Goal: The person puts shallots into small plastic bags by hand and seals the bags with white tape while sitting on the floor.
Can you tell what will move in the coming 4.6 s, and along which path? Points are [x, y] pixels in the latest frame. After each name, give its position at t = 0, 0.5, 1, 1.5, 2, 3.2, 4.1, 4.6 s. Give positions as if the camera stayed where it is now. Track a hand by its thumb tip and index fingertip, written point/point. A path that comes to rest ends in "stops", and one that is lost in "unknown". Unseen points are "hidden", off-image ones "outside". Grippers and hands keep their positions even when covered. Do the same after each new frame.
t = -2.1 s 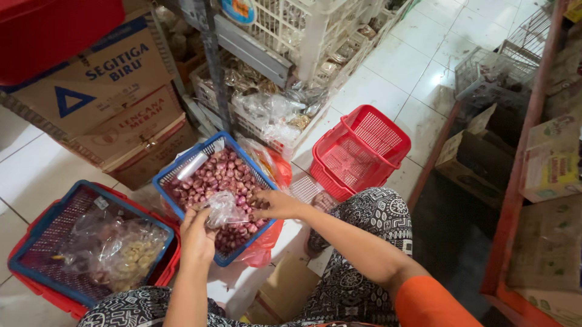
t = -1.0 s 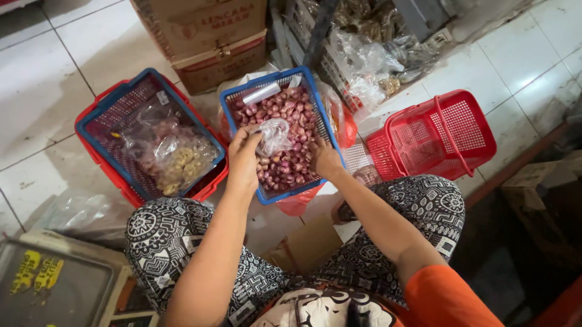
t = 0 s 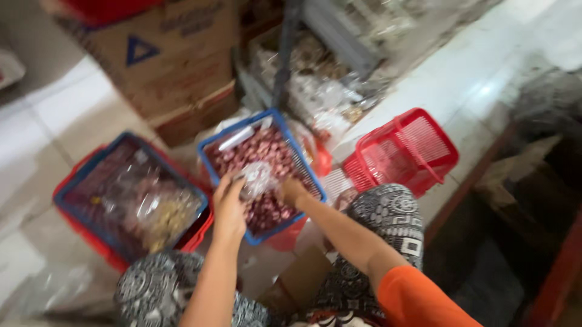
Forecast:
small clear plastic bag: [257, 179] [254, 177] [253, 178] [258, 172] [240, 158] [256, 159] [256, 159] [260, 164]
handful of shallots: hidden hidden [288, 176] [286, 180] [283, 168] [281, 163] [268, 168] [266, 172]
left hand: [241, 180]/[241, 172] [240, 177]/[240, 170] [242, 178]/[241, 170] [253, 183]/[244, 167] [252, 172]/[242, 157] [263, 175]/[262, 165] [257, 170]/[257, 168] [260, 173]/[260, 171]
right hand: [277, 195]/[281, 193] [272, 194]/[270, 185] [282, 164]/[275, 162] [291, 168]/[282, 161] [283, 155]/[278, 144] [270, 171]/[267, 159] [269, 173]/[264, 161] [269, 173]/[268, 170]

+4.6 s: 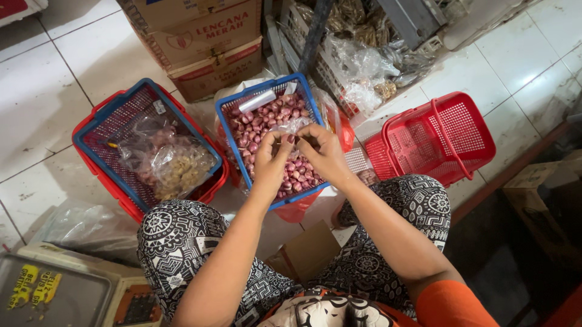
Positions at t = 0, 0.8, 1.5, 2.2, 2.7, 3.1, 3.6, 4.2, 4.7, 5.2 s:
small clear plastic bag: [291, 130] [282, 132] [289, 149] [290, 142] [288, 139] [279, 137] [275, 145] [279, 137] [260, 123] [249, 127]
handful of shallots: [296, 140] hidden hidden hidden [324, 160] [315, 140] [300, 149] hidden hidden hidden
left hand: [290, 140]/[290, 138] [275, 136]/[276, 128] [284, 139]/[287, 131] [281, 139]/[284, 138] [278, 141]/[281, 133] [275, 149]/[256, 126] [275, 141]/[276, 136] [266, 135]/[266, 129] [247, 125]/[244, 121] [237, 125]/[235, 123]
right hand: [299, 141]/[298, 138] [325, 129]/[321, 125] [296, 146]/[290, 138] [297, 144]/[293, 140] [319, 122]/[308, 124] [321, 125]/[304, 126] [303, 143]/[289, 132] [316, 129]/[306, 118] [303, 148]/[294, 129] [304, 147]/[301, 133]

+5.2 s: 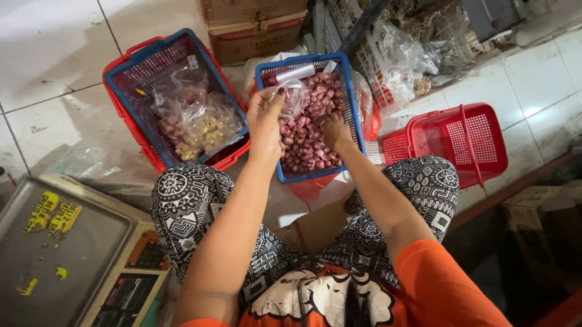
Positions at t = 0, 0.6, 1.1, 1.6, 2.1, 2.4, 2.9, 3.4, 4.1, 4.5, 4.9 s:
small clear plastic bag: [292, 98] [293, 100] [293, 102] [302, 107] [309, 121] [313, 124] [318, 129] [316, 128] [299, 111] stops
pink shallot: hidden hidden hidden [331, 118] [347, 119] [342, 121] [333, 124] [337, 121] hidden hidden hidden
left hand: [281, 94]/[278, 92] [282, 99]/[280, 90] [282, 99]/[281, 92] [290, 104]/[289, 97] [296, 116]/[296, 112] [301, 117]/[300, 111] [309, 124]/[311, 117] [307, 122]/[309, 115] [286, 108]/[287, 102] stops
right hand: [326, 132]/[325, 117] [321, 135]/[322, 128] [320, 134]/[320, 131] [329, 124]/[324, 117] [347, 128]/[338, 119] [342, 130]/[334, 124] [334, 135]/[325, 128] [340, 133]/[333, 106] [327, 135]/[318, 129] [310, 169]/[299, 161] [318, 143]/[320, 137]

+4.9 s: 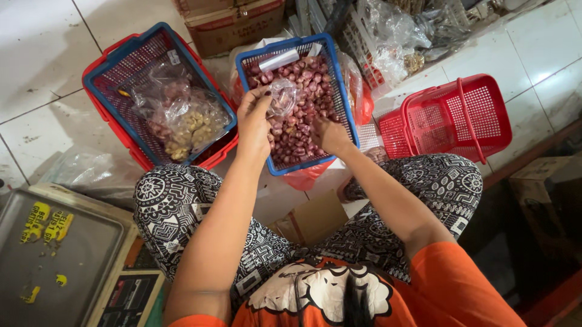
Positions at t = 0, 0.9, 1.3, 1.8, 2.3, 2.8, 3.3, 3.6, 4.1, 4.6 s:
small clear plastic bag: [282, 97] [284, 98] [285, 98] [293, 104] [301, 118] [308, 121] [300, 122] [297, 117] [297, 122] [302, 135]
handful of shallots: hidden hidden hidden [339, 99] [325, 104] [322, 110] [316, 110] [321, 102] [314, 106] [310, 110]
left hand: [268, 95]/[268, 89] [270, 97]/[271, 89] [270, 98]/[271, 92] [282, 103]/[279, 96] [292, 114]/[292, 100] [303, 110]/[309, 107] [285, 102]/[292, 100] [281, 100]/[286, 97] [280, 100]/[287, 99] [299, 108]/[300, 109]
right hand: [311, 131]/[313, 124] [307, 122]/[310, 130] [313, 145]/[314, 140] [341, 84]/[335, 89] [320, 110]/[316, 93] [315, 119]/[314, 103] [322, 121]/[313, 97] [324, 108]/[316, 96] [318, 114]/[310, 100] [317, 120]/[310, 100]

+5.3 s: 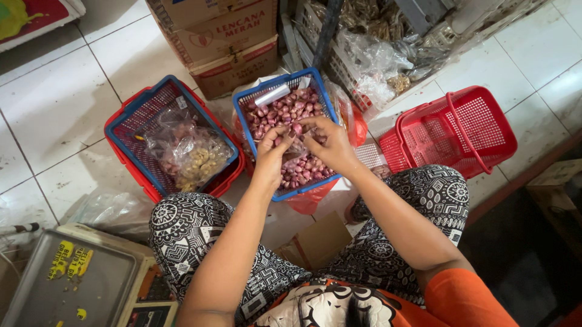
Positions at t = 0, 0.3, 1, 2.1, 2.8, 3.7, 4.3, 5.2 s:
right hand: [305, 139]/[301, 122] [305, 137]/[301, 123] [302, 138]/[300, 124] [305, 136]/[302, 128] [306, 138]/[304, 132] [311, 131]/[309, 131] [312, 129]/[311, 128] [307, 134]/[304, 124]

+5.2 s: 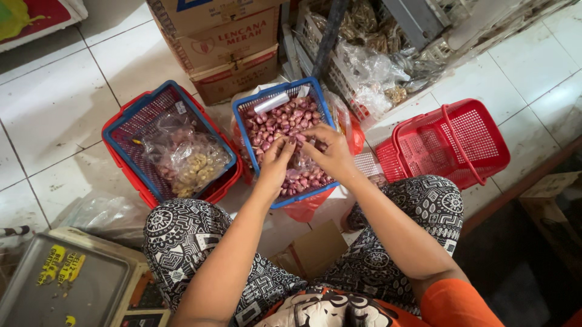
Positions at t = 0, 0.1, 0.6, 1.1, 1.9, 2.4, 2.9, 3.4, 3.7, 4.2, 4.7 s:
small clear plastic bag: [301, 158] [303, 159] [306, 159] [296, 161] [286, 151] [282, 154] [284, 158] stops
handful of shallots: [299, 139] [300, 140] hidden hidden [323, 152] [307, 152] hidden hidden hidden hidden hidden
left hand: [292, 142]/[298, 144] [293, 143]/[299, 144] [292, 146]/[297, 148] [284, 144]/[284, 139] [276, 146]/[278, 137] [280, 148]/[278, 136] [280, 149]/[279, 139] [279, 149]/[279, 140] [278, 153]/[283, 146] stops
right hand: [305, 145]/[303, 134] [305, 144]/[303, 136] [318, 132]/[315, 123] [302, 149]/[297, 136] [318, 137]/[310, 129] [313, 142]/[296, 138] [309, 146]/[295, 142] [306, 150]/[294, 140] [289, 178]/[284, 160] [290, 176]/[281, 160] [292, 172]/[285, 160]

